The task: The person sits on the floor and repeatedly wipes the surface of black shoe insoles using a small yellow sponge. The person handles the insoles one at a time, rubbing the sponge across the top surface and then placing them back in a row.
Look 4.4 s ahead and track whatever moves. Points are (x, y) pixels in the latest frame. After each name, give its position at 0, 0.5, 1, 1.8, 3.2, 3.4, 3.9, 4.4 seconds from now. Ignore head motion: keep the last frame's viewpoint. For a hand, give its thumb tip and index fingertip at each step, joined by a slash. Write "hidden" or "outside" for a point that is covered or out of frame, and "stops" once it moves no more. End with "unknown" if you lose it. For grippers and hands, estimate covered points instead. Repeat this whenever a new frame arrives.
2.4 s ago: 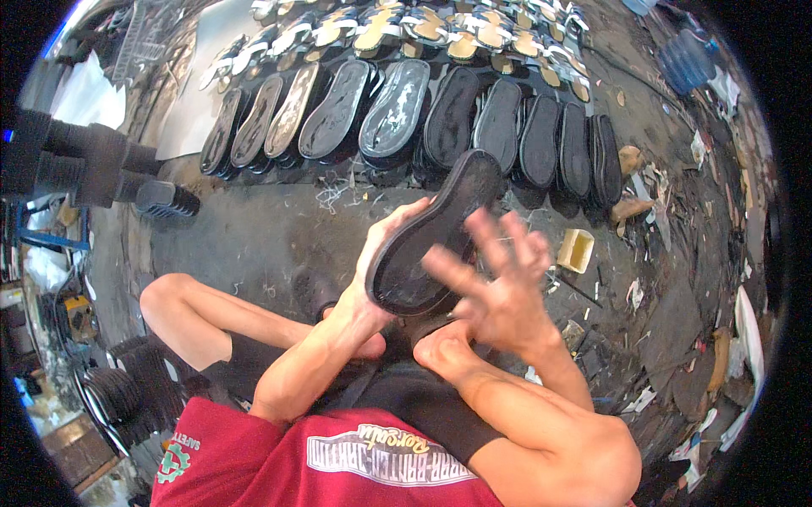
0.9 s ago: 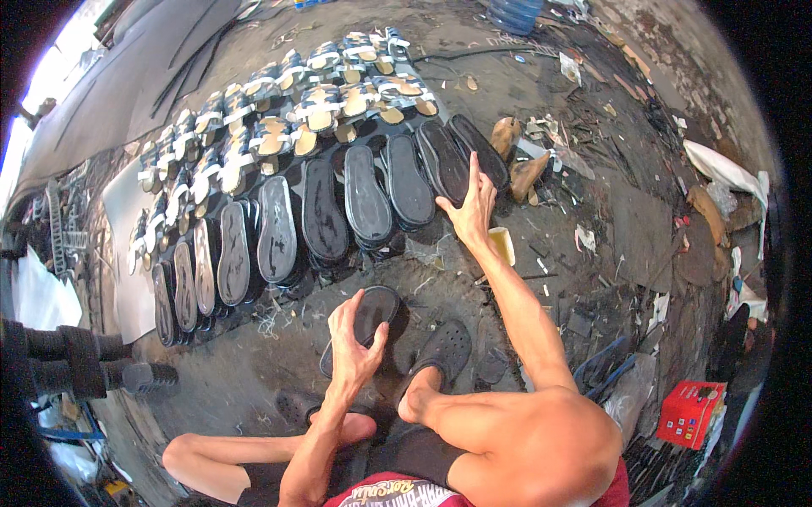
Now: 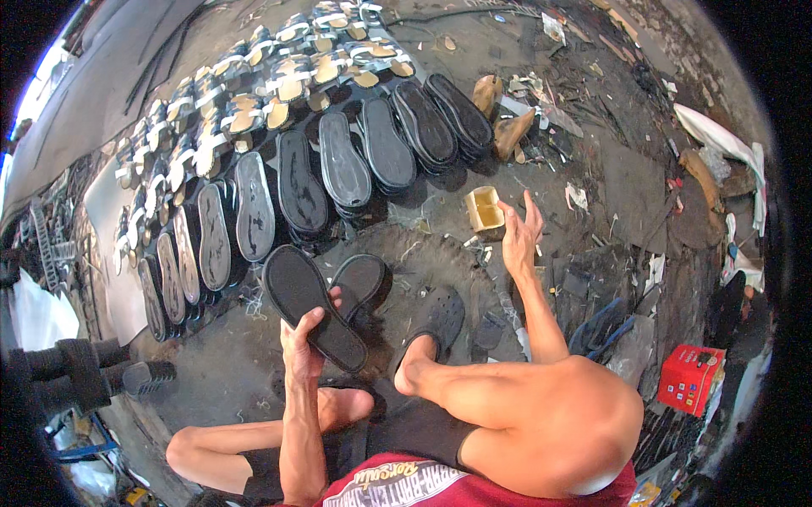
black shoe insole: (313, 308) (363, 303) (356, 297) (359, 313) (348, 327) (345, 321) (320, 308) (308, 304)
left hand: (323, 308)/(319, 285) (297, 279)/(366, 254) (329, 300)/(327, 250) (308, 271)/(354, 251) (305, 266)/(346, 252) (297, 264)/(339, 250) (276, 285)/(325, 269) (273, 292)/(311, 273)
right hand: (508, 216)/(505, 207) (453, 217)/(391, 201) (350, 301)/(344, 225) (356, 284)/(332, 237) (362, 340)/(326, 307) (363, 356)/(323, 327) (496, 199)/(480, 182) (517, 212)/(507, 202)

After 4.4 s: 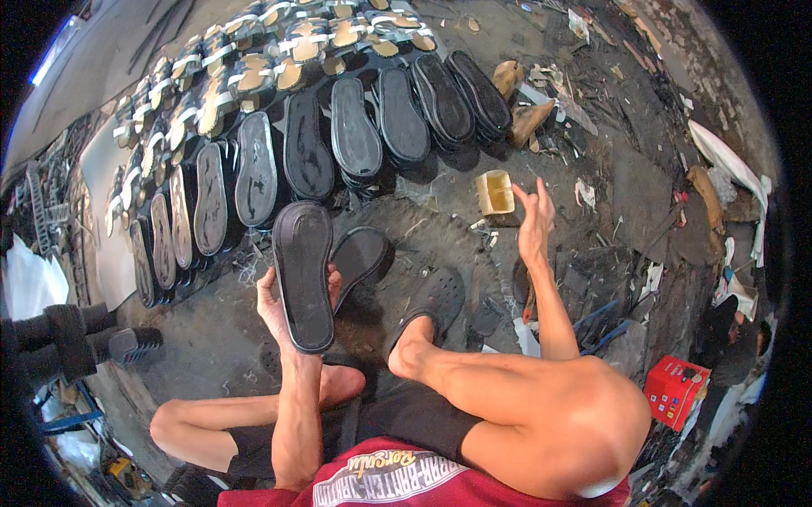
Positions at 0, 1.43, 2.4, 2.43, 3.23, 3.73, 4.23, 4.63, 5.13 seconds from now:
black shoe insole: (304, 275) (345, 266) (363, 285) (357, 286) (327, 293) (339, 305) (339, 315) (335, 330) (336, 334)
left hand: (268, 259)/(310, 242) (307, 246)/(329, 211) (325, 276)/(347, 234) (326, 285)/(341, 235) (251, 265)/(285, 207) (266, 259)/(294, 213) (274, 244)/(318, 214) (293, 242)/(337, 227) (299, 244)/(336, 232)
right hand: (526, 200)/(516, 189) (361, 315)/(333, 270) (365, 343)/(331, 321) (367, 343)/(332, 322) (326, 323)/(319, 218) (321, 302)/(298, 235) (328, 289)/(304, 237) (347, 290)/(318, 246) (359, 312)/(328, 274)

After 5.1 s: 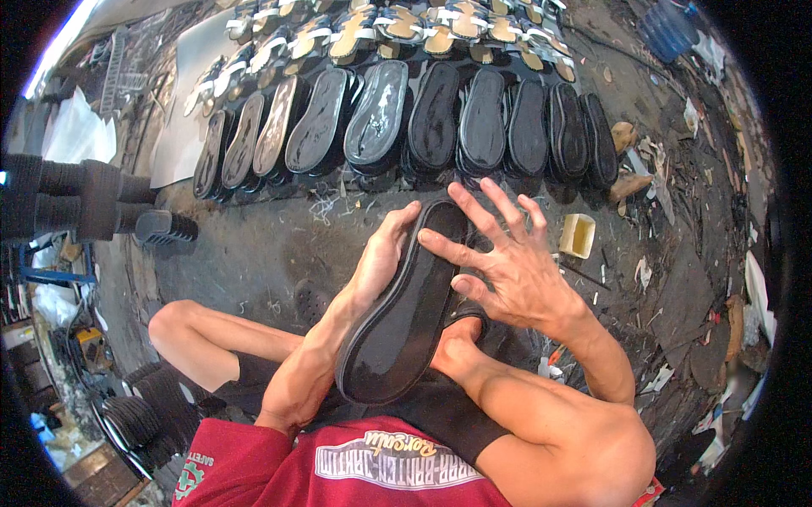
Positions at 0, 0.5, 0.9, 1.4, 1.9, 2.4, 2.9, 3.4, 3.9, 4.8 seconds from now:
black shoe insole: (406, 302) (395, 260) (409, 262) (423, 249) (428, 238) (434, 246) (430, 242) (435, 244) (428, 235) (528, 121)
left hand: (410, 201)/(447, 205) (362, 181)/(408, 170) (376, 230)/(421, 232) (391, 228)/(442, 228) (397, 219)/(441, 216) (398, 225)/(439, 220) (397, 220)/(439, 215) (403, 221)/(440, 218) (390, 214)/(428, 212) (513, 113)/(514, 100)
right hand: (449, 289)/(428, 242) (558, 238)/(539, 186) (579, 248)/(578, 234) (607, 257)/(563, 228) (443, 316)/(436, 257) (444, 279)/(437, 225) (430, 297)/(416, 246) (416, 331)/(391, 289) (458, 268)/(448, 225) (597, 268)/(585, 249)

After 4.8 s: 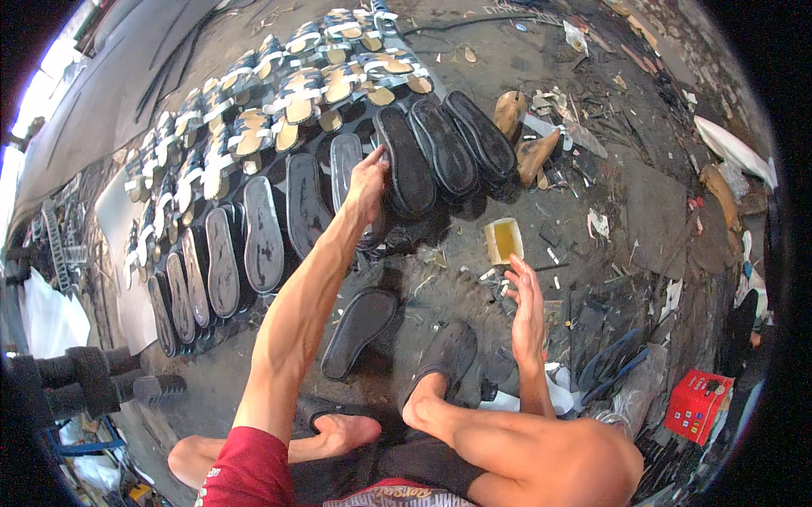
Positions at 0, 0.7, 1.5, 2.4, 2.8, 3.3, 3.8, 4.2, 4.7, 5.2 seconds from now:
black shoe insole: (358, 331) (358, 331) (310, 348) (348, 356) (375, 376) (407, 456) (409, 430) (408, 409) (395, 425) (377, 436)
small stack of black insoles: (362, 338) (362, 338) (337, 333) (324, 336) stops
left hand: (386, 161)/(386, 145) (369, 352)/(328, 311) (354, 333)/(315, 330) (326, 338)/(308, 323) (288, 321)/(335, 297) (337, 332)/(349, 266) (361, 328)/(360, 262) (354, 313)/(390, 279) (345, 299)/(395, 282) (342, 297)/(403, 298)
right hand: (529, 274)/(514, 255) (464, 305)/(478, 280) (428, 393)/(410, 368) (500, 253)/(505, 235) (536, 257)/(508, 250) (411, 337)/(399, 261) (401, 325)/(399, 251) (400, 319)/(390, 252) (401, 327)/(378, 267) (402, 345)/(373, 301)

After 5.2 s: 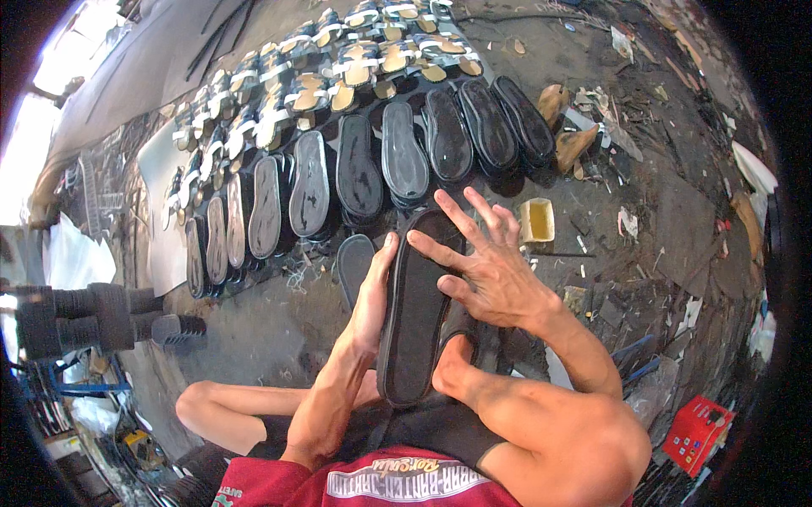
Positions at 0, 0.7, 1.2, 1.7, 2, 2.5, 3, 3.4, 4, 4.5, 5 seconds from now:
black shoe insole: (417, 305) (411, 298) (384, 271) (387, 268) (405, 259) (421, 252) (415, 263) (413, 265) (425, 278) (425, 273) (401, 289)
left hand: (384, 234)/(438, 246) (379, 227)/(429, 227) (351, 234)/(409, 232) (354, 250)/(408, 237) (368, 244)/(416, 235) (380, 237)/(413, 222) (381, 245)/(408, 224) (400, 277)/(409, 234) (403, 287)/(420, 246) (347, 257)/(385, 215) (344, 252)/(380, 211)
right hand: (433, 287)/(411, 242) (423, 335)/(393, 298) (542, 236)/(518, 198) (556, 228)/(546, 218) (573, 234)/(529, 226) (429, 338)/(419, 280) (421, 305)/(404, 259) (414, 327)/(388, 293) (420, 340)/(387, 319) (413, 305)/(430, 209) (388, 302)/(384, 232)

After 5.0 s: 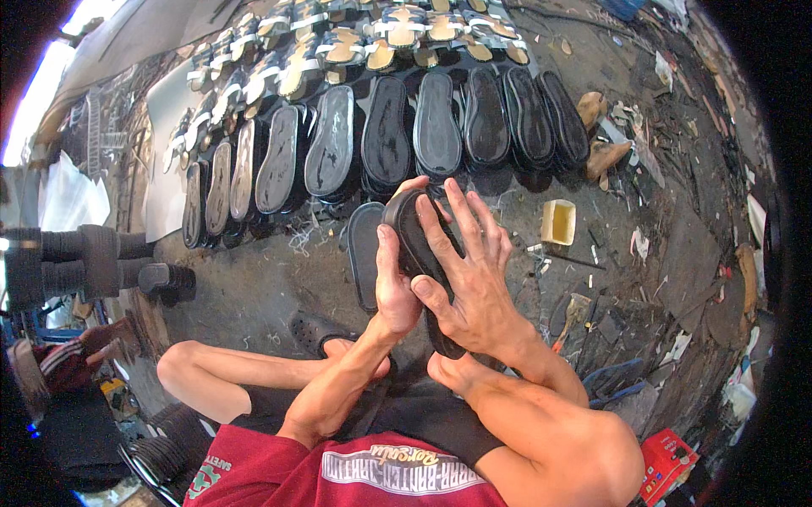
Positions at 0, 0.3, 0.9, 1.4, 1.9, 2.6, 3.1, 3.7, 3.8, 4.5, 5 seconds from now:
black shoe insole: (429, 271) (435, 282) (403, 300) (393, 297) (407, 289) (440, 254) (441, 248) (439, 261) (439, 260) (439, 249) (448, 251)
left hand: (374, 221)/(417, 182) (388, 214)/(434, 187) (401, 200)/(440, 206) (399, 197)/(438, 204) (374, 241)/(417, 243) (413, 233)/(459, 234) (409, 227)/(456, 225) (411, 234)/(449, 233) (410, 234)/(448, 232) (416, 224)/(452, 220) (420, 222)/(454, 219)
right hand: (413, 283)/(421, 206) (420, 275)/(421, 202) (442, 268)/(426, 215) (434, 304)/(408, 259) (585, 226)/(570, 221) (592, 245)/(551, 217) (472, 312)/(463, 250) (467, 286)/(454, 238) (465, 288)/(452, 240) (435, 315)/(415, 271) (434, 350)/(403, 315)

